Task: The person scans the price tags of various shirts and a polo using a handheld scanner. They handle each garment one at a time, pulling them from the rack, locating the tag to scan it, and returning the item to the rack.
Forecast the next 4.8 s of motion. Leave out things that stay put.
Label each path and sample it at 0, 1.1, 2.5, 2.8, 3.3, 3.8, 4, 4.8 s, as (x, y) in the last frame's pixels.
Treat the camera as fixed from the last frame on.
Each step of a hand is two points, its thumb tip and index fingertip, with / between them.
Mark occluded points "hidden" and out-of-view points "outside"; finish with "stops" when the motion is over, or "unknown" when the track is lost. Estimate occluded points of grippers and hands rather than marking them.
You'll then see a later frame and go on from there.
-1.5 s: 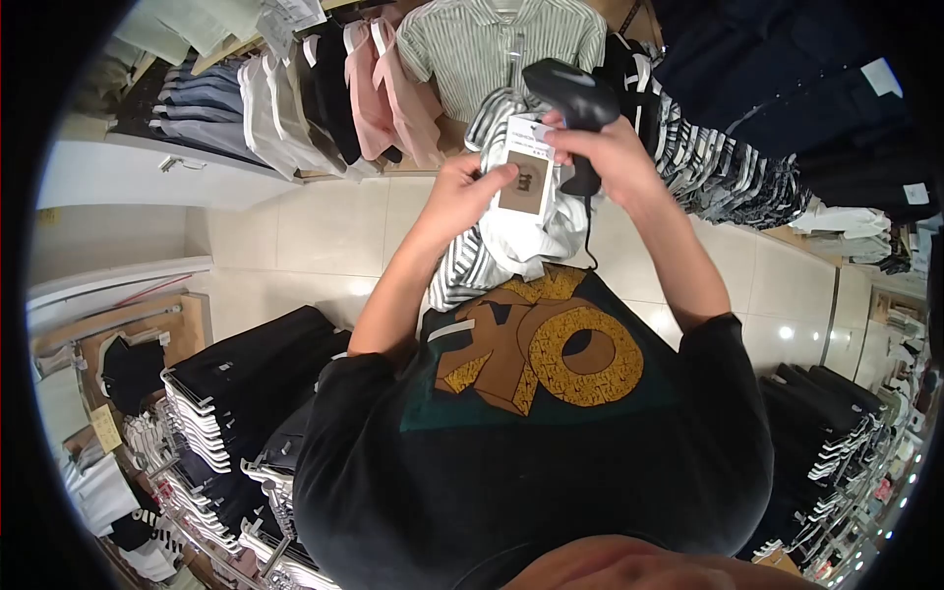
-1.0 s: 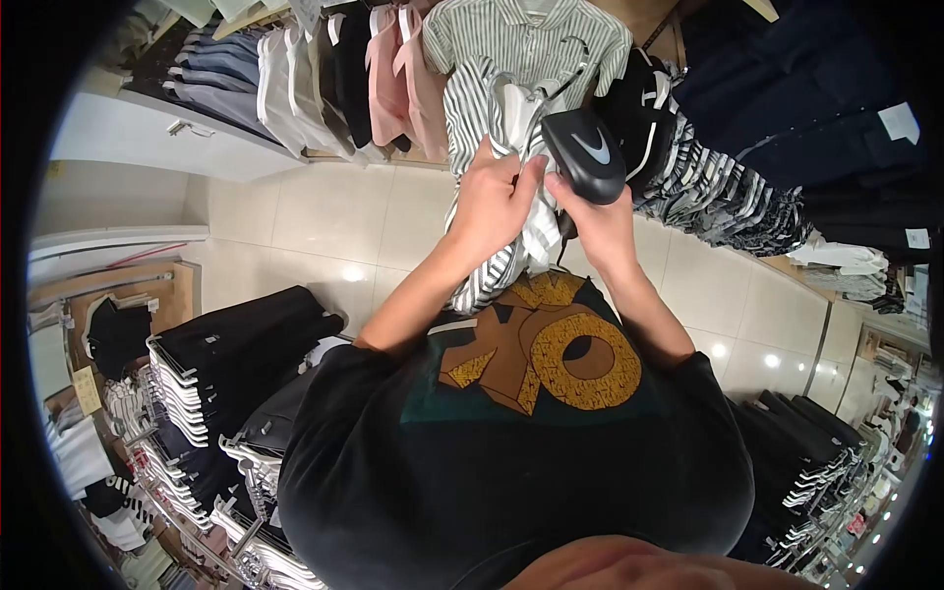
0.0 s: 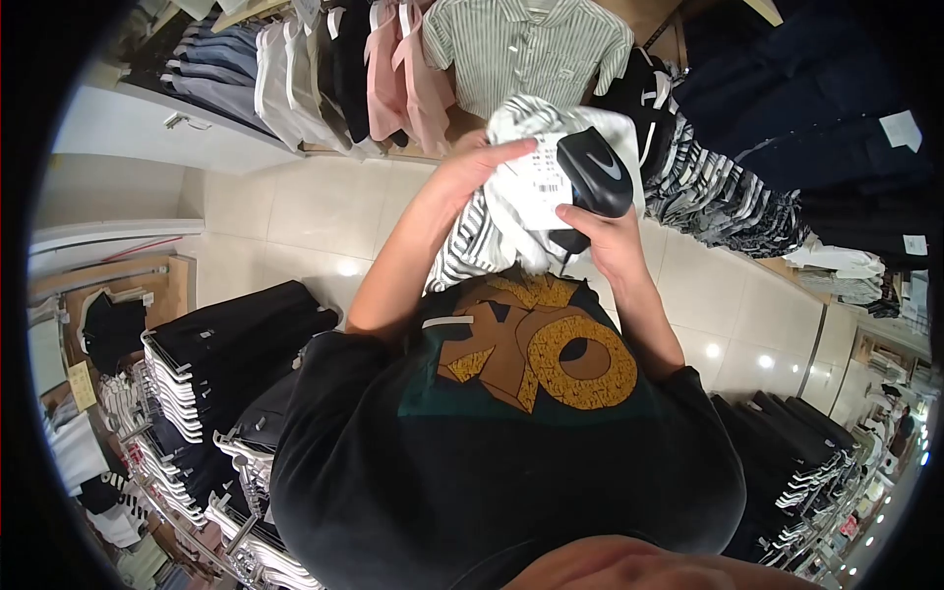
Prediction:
black handheld barcode scanner: (596, 171) (551, 197) (740, 159) (699, 176) (641, 50) (594, 49) (607, 47) (804, 220)
gray and white striped shirt: (509, 192) (465, 159) (469, 177) (563, 190) (537, 129) (510, 70) (512, 55) (522, 75)
left hand: (536, 151)/(543, 147) (483, 123)/(478, 122) (505, 180)/(518, 176) (544, 230)/(555, 239) (515, 30)/(520, 7) (500, 26)/outside (501, 22)/outside (679, 142)/(678, 136)
right hand: (565, 210)/(573, 171) (535, 233)/(536, 225) (699, 163)/(705, 144) (676, 201)/(682, 161) (631, 73)/(639, 64) (586, 63)/(594, 58) (600, 59)/(612, 53) (787, 221)/(788, 215)

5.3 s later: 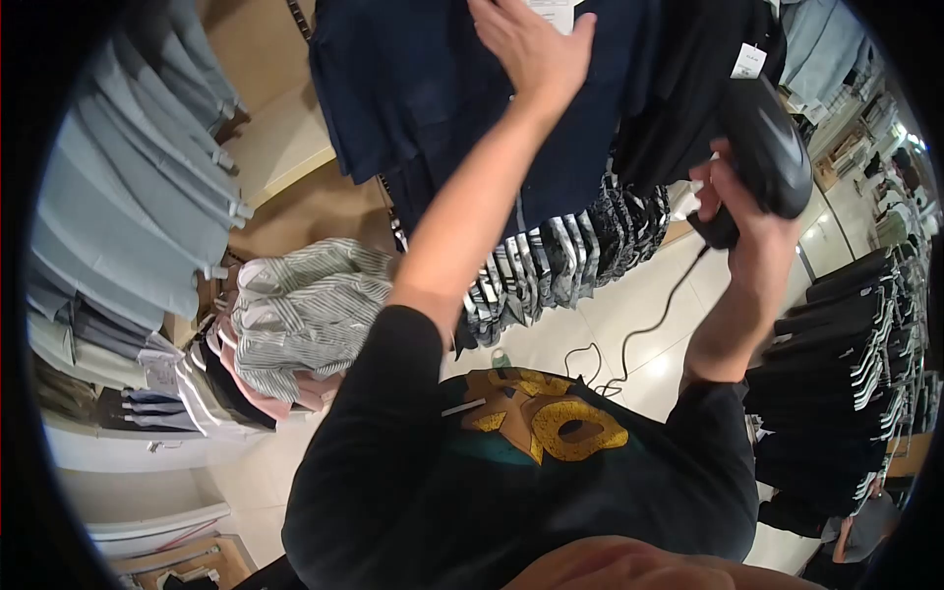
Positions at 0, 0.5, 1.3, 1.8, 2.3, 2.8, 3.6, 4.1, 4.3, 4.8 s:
black handheld barcode scanner: (761, 152) (698, 41) (630, 23) (596, 39) (595, 33) (633, 27) (714, 36) (702, 147) (713, 160) (644, 230)
navy button-up shirt: (465, 96) (465, 96) (465, 96) (465, 96) (465, 96) (465, 96) (478, 89) (493, 138) (491, 162) (491, 243)
left hand: (586, 12)/outside (594, 14)/outside (534, 6)/outside (541, 16)/(544, 5) (541, 14)/(540, 5) outside outside (576, 23)/(490, 22) (571, 17)/(510, 43) (552, 121)/(476, 161)
right hand: (715, 166)/(717, 141) (662, 58)/(657, 44) (615, 53)/(608, 51) (572, 65)/(569, 69) (569, 55)/(564, 61) (606, 46)/(596, 44) (693, 54)/(680, 40) (691, 178)/(685, 167) (702, 193)/(694, 178) (634, 274)/(630, 269)

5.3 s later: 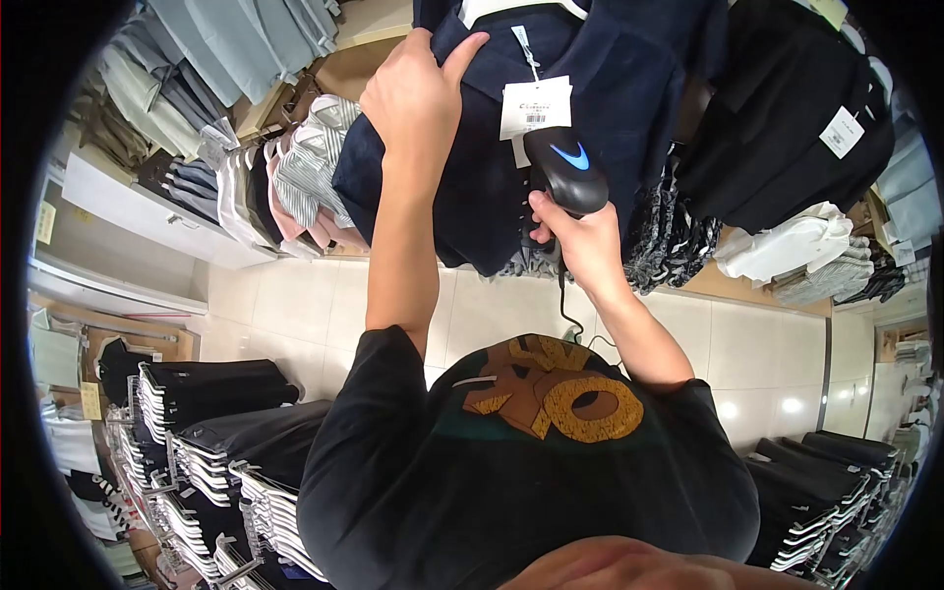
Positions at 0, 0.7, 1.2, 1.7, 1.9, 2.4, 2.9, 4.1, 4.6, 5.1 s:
black handheld barcode scanner: (568, 170) (755, 49) outside outside outside (816, 102) (904, 225) (847, 264) (839, 264) (836, 260)
navy button-up shirt: (509, 155) (560, 123) (607, 51) (570, 26) (581, 32) (597, 49) stops
black polo shirt: (797, 125) (797, 125) (797, 125) (797, 125) (797, 125) (797, 125) (805, 140) (800, 209) stops
left hand: (486, 38)/(426, 59) outside outside outside outside (675, 23)/outside unknown
right hand: (531, 199)/(537, 201) (728, 64)/(737, 54) outside outside outside (792, 106)/(800, 88) (888, 221)/(891, 209) (839, 273)/(837, 274) (831, 275)/(828, 276) (828, 270)/(826, 271)

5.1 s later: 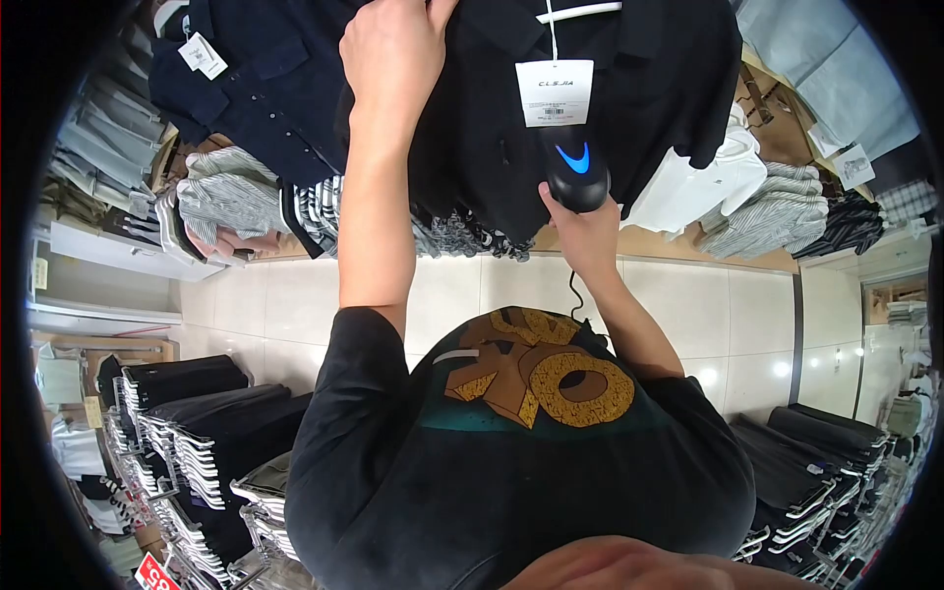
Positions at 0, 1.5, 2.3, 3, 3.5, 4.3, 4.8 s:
black handheld barcode scanner: (575, 168) hidden outside (777, 254) (807, 258) (811, 219) (841, 231)
black polo shirt: (524, 118) (576, 25) (522, 19) (547, 22) stops
white polo shirt: (696, 184) (696, 184) (696, 184) (696, 184) (703, 179) (720, 184) (746, 190)
left hand: outside/(418, 1) outside outside (695, 211)/(700, 186) (707, 164)/(710, 146) (726, 170)/(719, 159) (762, 161)/(763, 137)
right hand: (541, 189)/(554, 191) outside outside (759, 267)/(763, 260) (793, 265)/(793, 261) (797, 226)/(798, 223) (833, 242)/(833, 237)

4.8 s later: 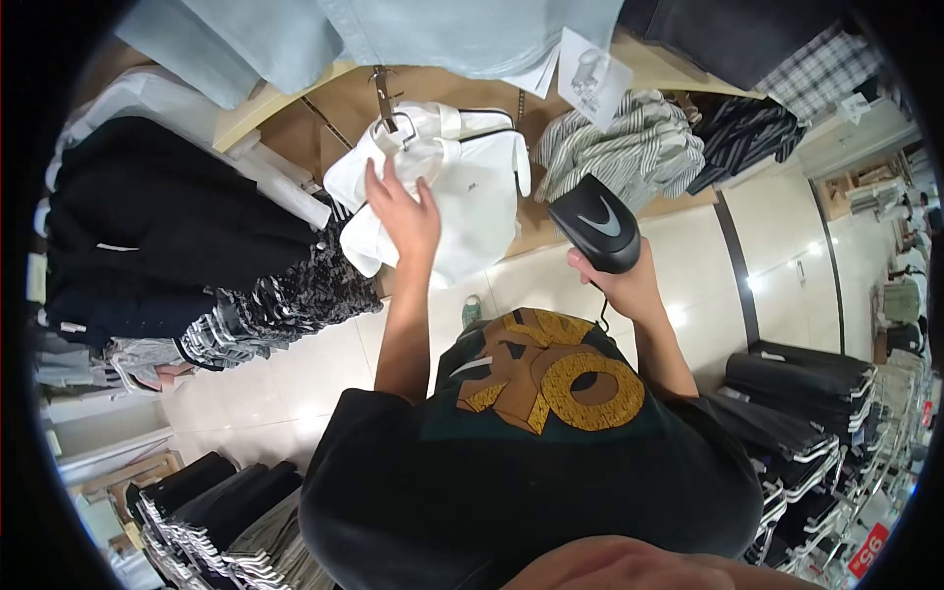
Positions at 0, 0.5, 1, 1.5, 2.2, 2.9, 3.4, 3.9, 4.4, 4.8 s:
black handheld barcode scanner: (596, 224) (729, 136) (715, 161) (681, 178) (692, 198) (637, 184) (606, 173) (603, 162) (619, 56) (788, 129)
white polo shirt: (450, 214) (426, 210) stops
light blue garment: (465, 29) (465, 29) outside (525, 31) (510, 52) (473, 29) (445, 24) (425, 17) outside outside
right hand: (569, 260)/(577, 244) (691, 166)/(692, 144) (682, 191)/(680, 168) (655, 220)/(648, 201) (667, 234)/(661, 213) (615, 220)/(617, 208) (581, 205)/(586, 198) (573, 195)/(578, 185) (595, 132)/(585, 64) (725, 207)/(719, 94)

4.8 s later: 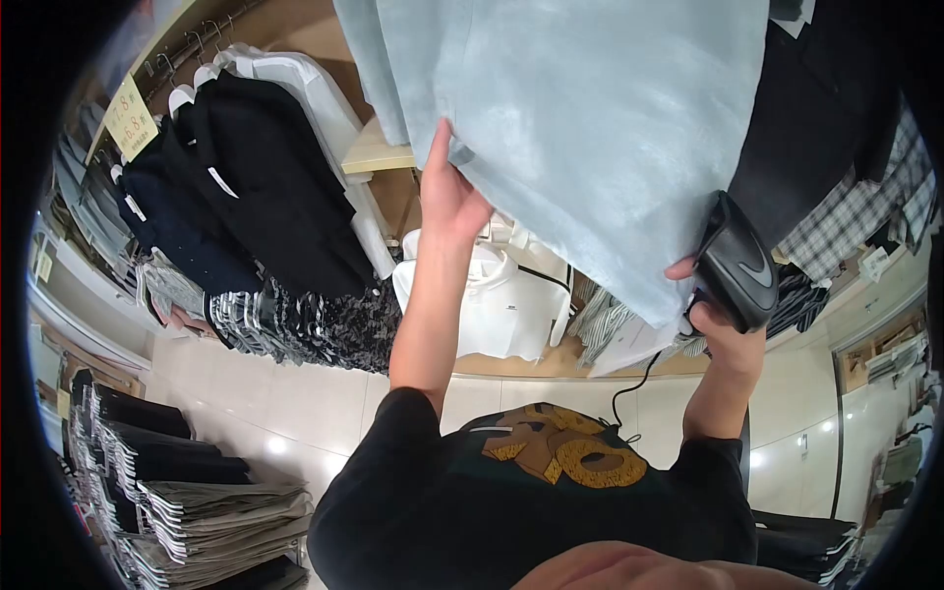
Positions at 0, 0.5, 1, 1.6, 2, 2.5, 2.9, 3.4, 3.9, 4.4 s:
black handheld barcode scanner: (736, 265) (622, 265) (724, 336) (805, 363) (797, 358) (790, 357) (829, 366) (804, 341) (776, 388) (752, 389)
light blue garment: (590, 133) (467, 104) (526, 114) (501, 134) stops
gray and white striped shirt: (605, 327) (605, 327) (605, 327) (773, 307) (832, 333) (771, 351) (806, 406) (844, 429) (851, 404) (844, 391)
left hand: (446, 125)/(486, 112) (438, 155)/(474, 139) (591, 292)/(596, 295) (682, 315)/(671, 308) (726, 323)/(710, 318) (827, 294)/(809, 279) (795, 344)/(799, 339) (780, 361)/(767, 365) (743, 345)/(736, 347) (746, 346)/(736, 345)
right hand: (680, 318)/(693, 243) (609, 309)/(625, 245) (705, 355)/(710, 309) (790, 368)/(791, 353) (781, 363)/(783, 356) (769, 359)/(779, 349) (801, 383)/(811, 359) (782, 369)/(789, 346) (766, 410)/(765, 400) (744, 413)/(743, 407)

